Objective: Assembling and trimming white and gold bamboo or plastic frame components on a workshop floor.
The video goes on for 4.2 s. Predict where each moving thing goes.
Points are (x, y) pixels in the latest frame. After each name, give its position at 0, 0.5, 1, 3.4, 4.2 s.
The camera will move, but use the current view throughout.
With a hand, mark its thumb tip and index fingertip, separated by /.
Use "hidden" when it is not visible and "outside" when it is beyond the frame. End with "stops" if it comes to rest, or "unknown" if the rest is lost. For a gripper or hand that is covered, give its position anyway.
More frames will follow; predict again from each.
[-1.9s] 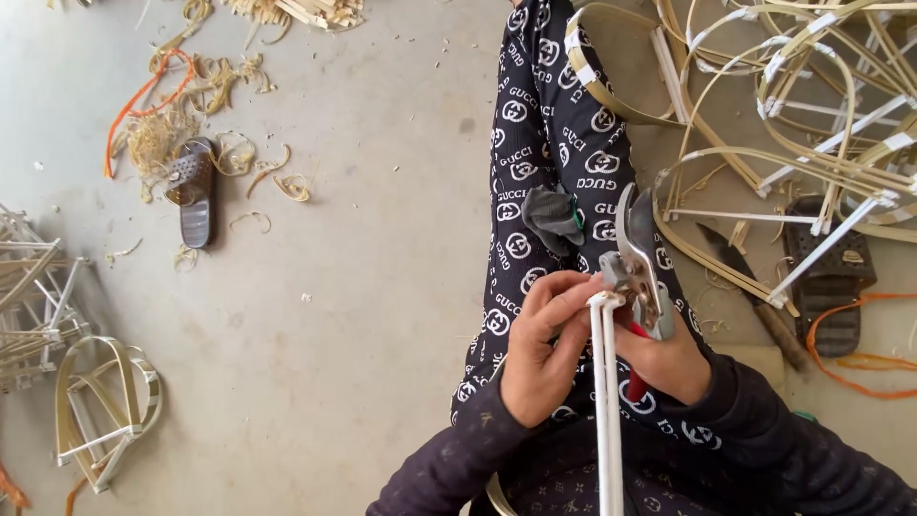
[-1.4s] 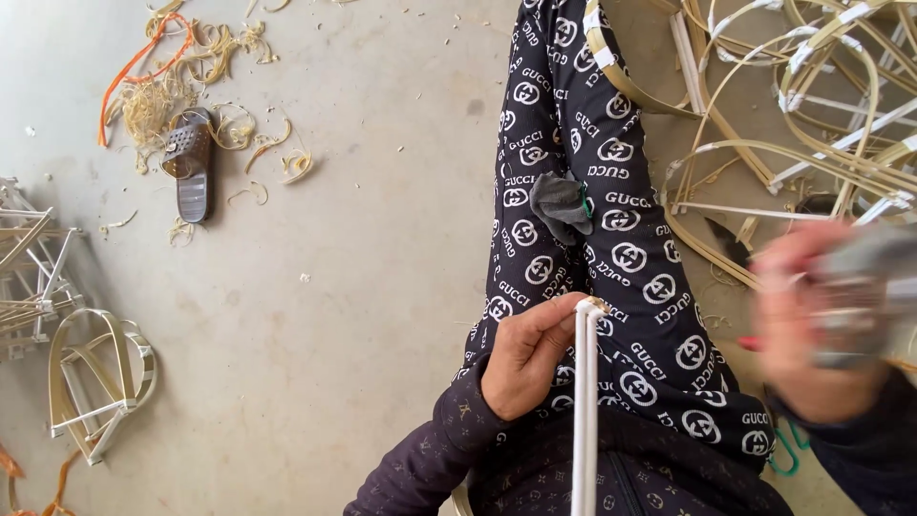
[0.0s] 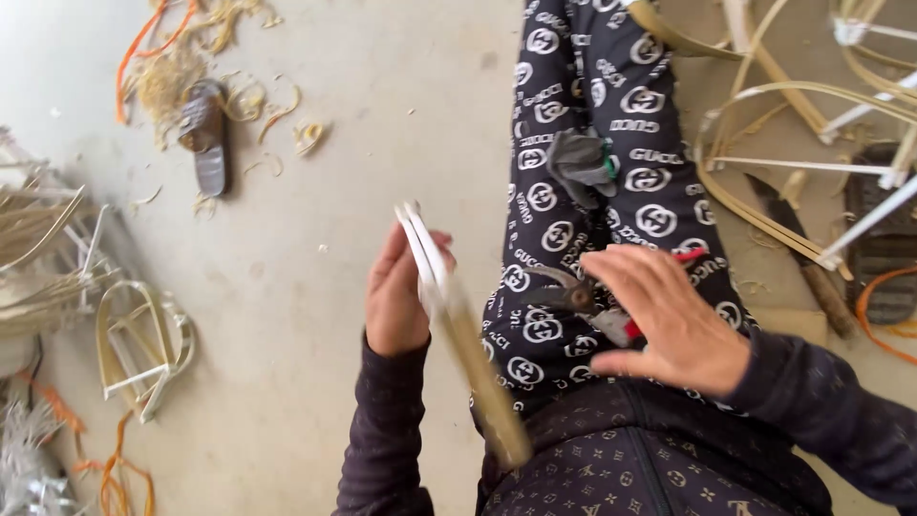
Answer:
red-handled pruning shears: (590, 298) (590, 298) (681, 258) hidden hidden
white and gold bamboo frame: (456, 330) (690, 132) hidden hidden hidden
grey work glove: (582, 166) (582, 166) (651, 161) hidden hidden
left hand: (424, 251)/(435, 222) (460, 191)/(457, 148) (569, 163)/(575, 133) (545, 353)/(562, 236) (569, 74)/(560, 45)
right hand: (594, 353)/(593, 259) (773, 236)/(748, 198) (605, 359)/(594, 260) outside (705, 103)/(697, 86)

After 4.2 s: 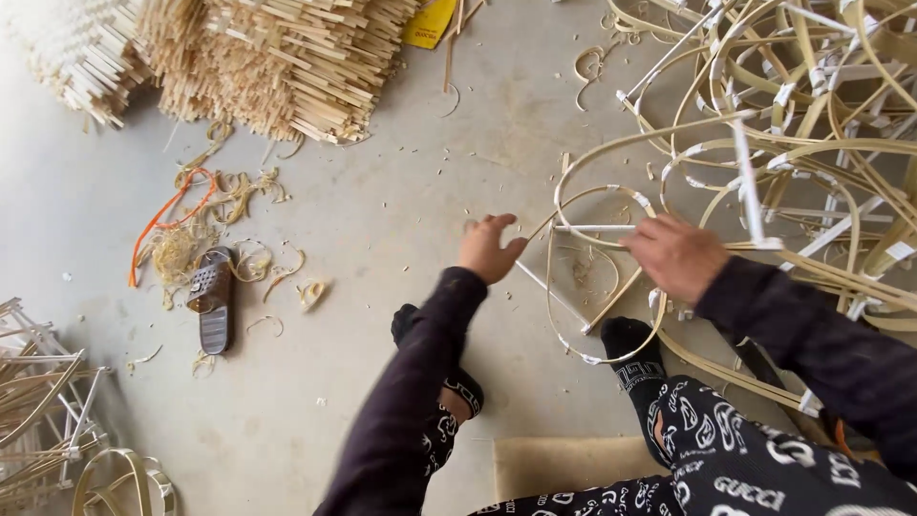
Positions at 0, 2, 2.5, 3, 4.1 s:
white and gold bamboo frame: (585, 265) outside outside outside (89, 511)
bunch of white and gold bamboo frames: (673, 193) hidden outside (767, 160) (770, 150)
left hand: (525, 238)/(514, 215) outside/(109, 498) outside outside (170, 507)/(149, 489)

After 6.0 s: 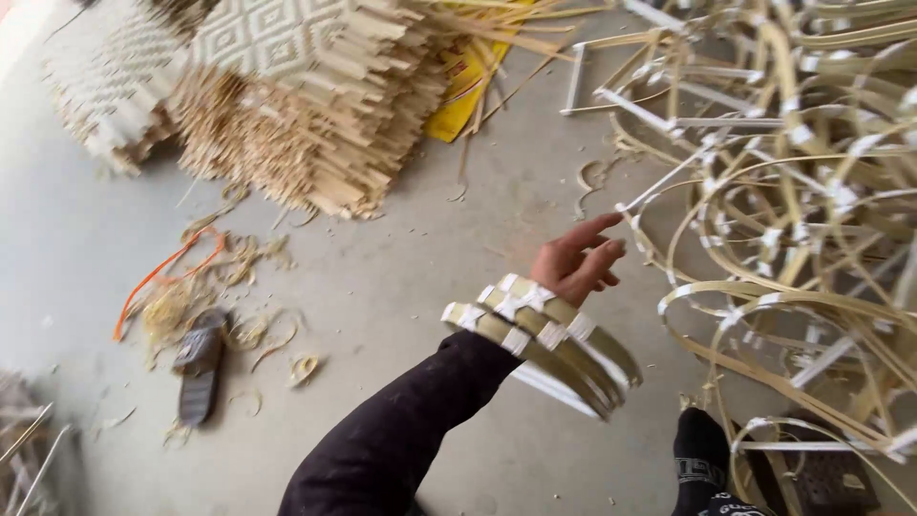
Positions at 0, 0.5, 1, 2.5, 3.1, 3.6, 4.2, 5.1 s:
white and gold bamboo frame: (523, 365) (515, 372) (475, 398) (484, 407) (478, 390) (453, 375) hidden hidden
bunch of white and gold bamboo frames: (566, 341) (568, 354) (511, 379) (509, 384) (501, 373) (484, 356) hidden hidden
white and gold bamboo frame: hidden (844, 198) (505, 327) (536, 357) (531, 346) (513, 327) hidden hidden
bunch of white and gold bamboo frames: hidden hidden outside outside outside outside (485, 409) (506, 423)
left hand: (609, 247)/(612, 217) (665, 297)/(696, 260) (583, 262)/(585, 209) (571, 278)/(571, 237) (569, 271)/(569, 232) (569, 245)/(578, 207) (428, 318)/(477, 282) (531, 333)/(561, 298)

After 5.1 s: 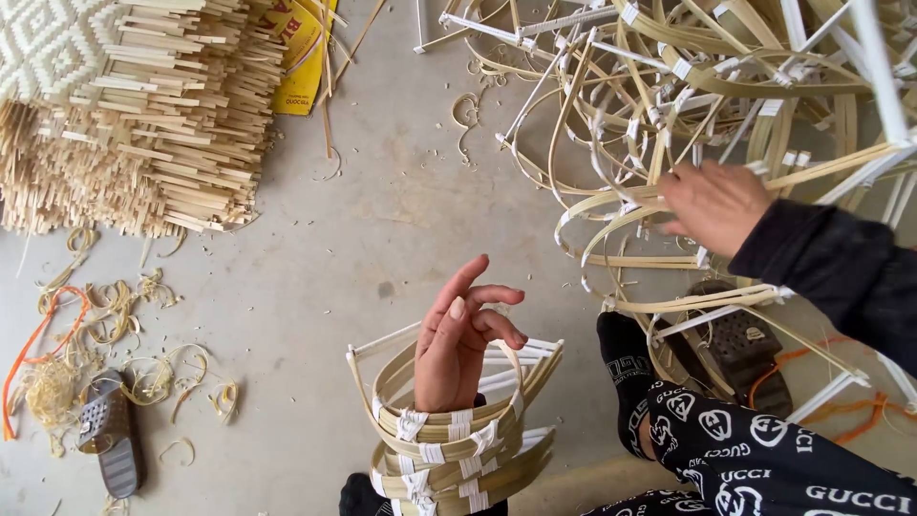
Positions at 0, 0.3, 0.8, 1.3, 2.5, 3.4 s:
bunch of white and gold bamboo frames: (451, 401) (446, 405) (464, 422) (513, 436) (438, 462) (426, 418)
bunch of white and gold bamboo frames: (731, 179) (735, 169) (750, 126) (544, 324) (430, 390) (436, 374)
white and gold bamboo frame: hidden hidden (671, 271) (671, 271) (628, 252) (485, 310)
left hand: (458, 304)/(483, 260) (464, 305)/(486, 263) (527, 328)/(555, 298) (513, 336)/(524, 290) (409, 353)/(435, 299) (398, 319)/(424, 283)
right hand: (669, 215)/(680, 196) (736, 211)/(749, 187) (710, 217)/(734, 212) (605, 380)/(583, 344) (618, 219)/(609, 212) (506, 309)/(473, 241)

